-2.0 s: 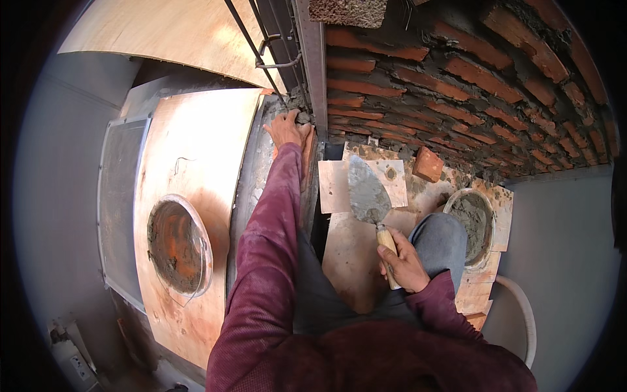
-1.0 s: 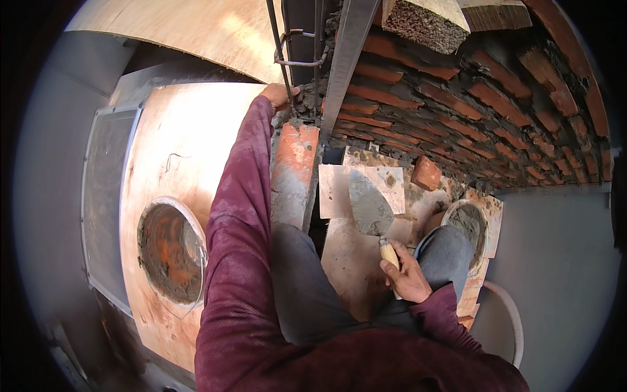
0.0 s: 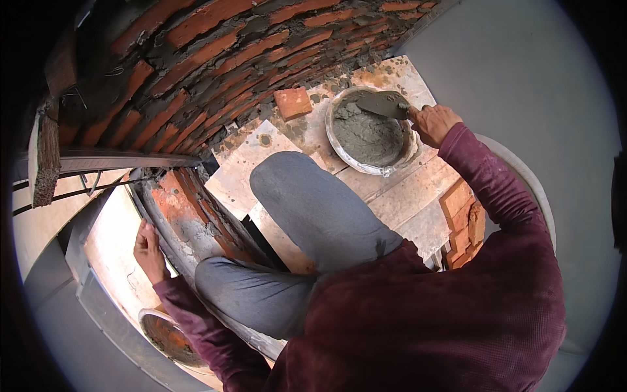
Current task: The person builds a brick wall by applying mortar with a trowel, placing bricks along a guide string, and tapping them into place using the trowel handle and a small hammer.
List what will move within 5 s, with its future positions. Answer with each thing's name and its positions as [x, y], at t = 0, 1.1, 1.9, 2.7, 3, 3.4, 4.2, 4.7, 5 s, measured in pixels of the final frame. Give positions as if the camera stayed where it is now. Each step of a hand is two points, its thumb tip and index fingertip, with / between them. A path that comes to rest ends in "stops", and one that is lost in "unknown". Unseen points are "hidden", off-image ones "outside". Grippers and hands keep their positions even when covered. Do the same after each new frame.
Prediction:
wooden-handled trowel: [394, 107] [389, 140] [402, 126] [480, 373] [417, 362] [460, 336] [588, 191] [518, 107] [445, 1]
teal plastic bucket with wire handle: hidden hidden hidden [383, 340] [383, 340] [407, 333] [516, 171] [398, 120] [340, 122]
left hand: [149, 230]/[147, 224] [248, 299]/[224, 288] [193, 281]/[180, 277] unknown
right hand: [416, 120]/[421, 115] [398, 143]/[403, 144] [427, 155]/[426, 137] [452, 369]/[456, 372] [396, 365]/[398, 366] [438, 345]/[441, 347] [591, 183]/[583, 174] [535, 65]/[516, 46] [424, 31]/[400, 40]

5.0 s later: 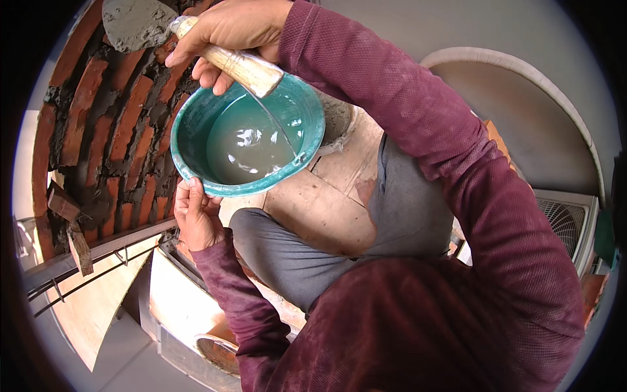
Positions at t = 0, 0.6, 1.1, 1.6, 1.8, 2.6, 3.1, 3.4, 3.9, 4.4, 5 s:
wooden-handled trowel: [171, 27] [178, 39] [181, 36] [172, 21] outside outside outside [345, 87] [321, 129] [334, 142] [319, 136]
teal plastic bucket with wire handle: [248, 132] [251, 145] [252, 139] [256, 138] [284, 81] [364, 32] [364, 35] [354, 39] stops
left hand: [191, 179]/[198, 177] [194, 183]/[201, 183] [196, 179]/[203, 180] [199, 185]/[204, 183] [209, 176]/[215, 164] [245, 289]/[241, 285] [242, 302]/[226, 306] [244, 299]/[225, 297] [248, 288]/[225, 287] [246, 293]/[227, 289] [253, 209]/[257, 204]
right hand: [168, 69]/[187, 71] [178, 74]/[194, 78] [179, 73]/[194, 75] [171, 62]/[187, 63] outside outside [363, 1]/outside [370, 93]/[370, 85] [338, 140]/[338, 132] [340, 150]/[351, 149] [339, 143]/[341, 135]

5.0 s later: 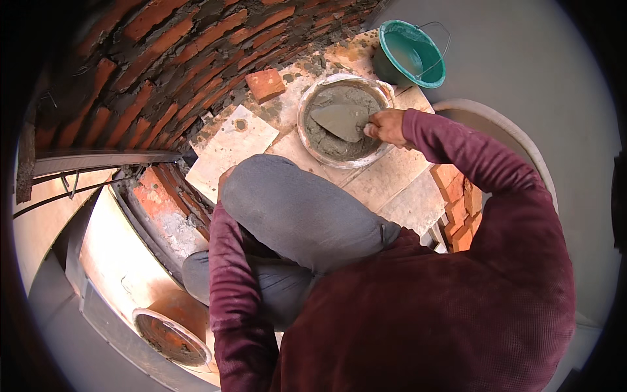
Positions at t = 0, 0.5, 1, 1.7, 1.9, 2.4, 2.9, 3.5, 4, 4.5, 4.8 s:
wooden-handled trowel: [355, 124] [382, 114] [347, 139] [362, 126] [378, 122] [376, 120] [368, 113] [385, 103] [354, 123] [364, 119] [325, 93]
left hand: [245, 171]/[248, 167] [310, 142]/[311, 141] [298, 128]/[302, 130] [219, 162]/[239, 159] [209, 176]/[227, 166] [228, 230]/[214, 217] [250, 276]/[231, 267] unknown
right hand: [374, 140]/[375, 133] [397, 134]/[397, 122] [344, 142]/[346, 145] [375, 131]/[377, 133] [400, 125]/[392, 122] [397, 121]/[388, 114] [393, 122]/[389, 113] [412, 119]/[401, 110] [369, 137]/[369, 131] [390, 140]/[379, 130] [365, 120]/[349, 98]

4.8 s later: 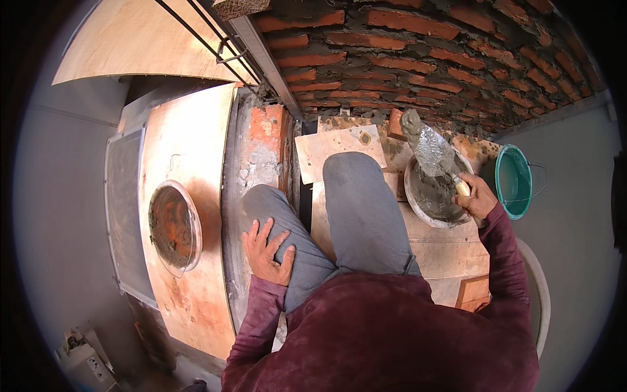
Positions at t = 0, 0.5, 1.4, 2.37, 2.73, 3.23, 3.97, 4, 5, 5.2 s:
wooden-handled trowel: [443, 164] [302, 128] [310, 92] [444, 204] [443, 205] [380, 137] [298, 87] [299, 87] [281, 99] [286, 98]
right hand: [455, 201]/[454, 179] [334, 128]/[326, 129] [344, 113]/[342, 101] [447, 224]/[448, 219] [450, 233]/[448, 219] [412, 168]/[403, 150] [331, 113]/[326, 99] [328, 114]/[324, 100] [306, 112]/[307, 104] [305, 110]/[306, 103]

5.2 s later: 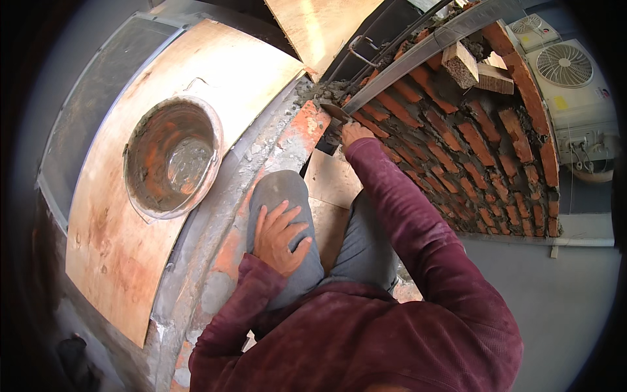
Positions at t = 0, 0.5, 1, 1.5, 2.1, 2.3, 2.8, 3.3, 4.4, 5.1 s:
wooden-handled trowel: [341, 115] [338, 115] [347, 103] [341, 116] [337, 118] [341, 118] [339, 118] [439, 248] [398, 267] [371, 162]
left hand: [304, 241]/[304, 229] [300, 241]/[299, 230] [301, 241]/[300, 229] [299, 239]/[301, 227] [297, 238]/[298, 226] [298, 238]/[300, 225] [295, 235]/[299, 224] [290, 232]/[290, 221] [297, 234]/[299, 221] [296, 242]/[296, 227]
right hand: [349, 135]/[351, 131] [350, 132]/[353, 129] [356, 130]/[360, 127] [351, 140]/[353, 136] [341, 149]/[345, 144] [346, 147]/[350, 140] [346, 146]/[350, 140] [445, 268]/[449, 257] [399, 291]/[399, 283] [395, 188]/[385, 179]

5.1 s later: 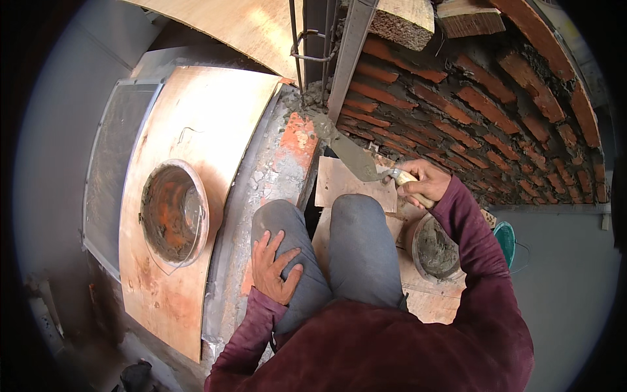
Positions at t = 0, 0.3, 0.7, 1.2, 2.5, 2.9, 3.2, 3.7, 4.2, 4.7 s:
wooden-handled trowel: [367, 167] [338, 134] [341, 113] [339, 112] [340, 120] [304, 100] [294, 88] [288, 92] [287, 87] [279, 89]
left hand: [298, 267]/[297, 253] [299, 265]/[299, 250] [302, 264]/[299, 251] [302, 264]/[299, 252] [300, 262]/[299, 250] [302, 260]/[301, 250] [300, 259]/[298, 249] [296, 257]/[294, 247] stops
right hand: [400, 191]/[389, 182] [366, 135]/[358, 142] [364, 148]/[363, 134] [361, 148]/[360, 136] [364, 152]/[363, 140] [340, 116]/[327, 95] [306, 93]/[309, 86] [305, 102]/[311, 97] [301, 83]/[305, 80] [293, 83]/[294, 80]

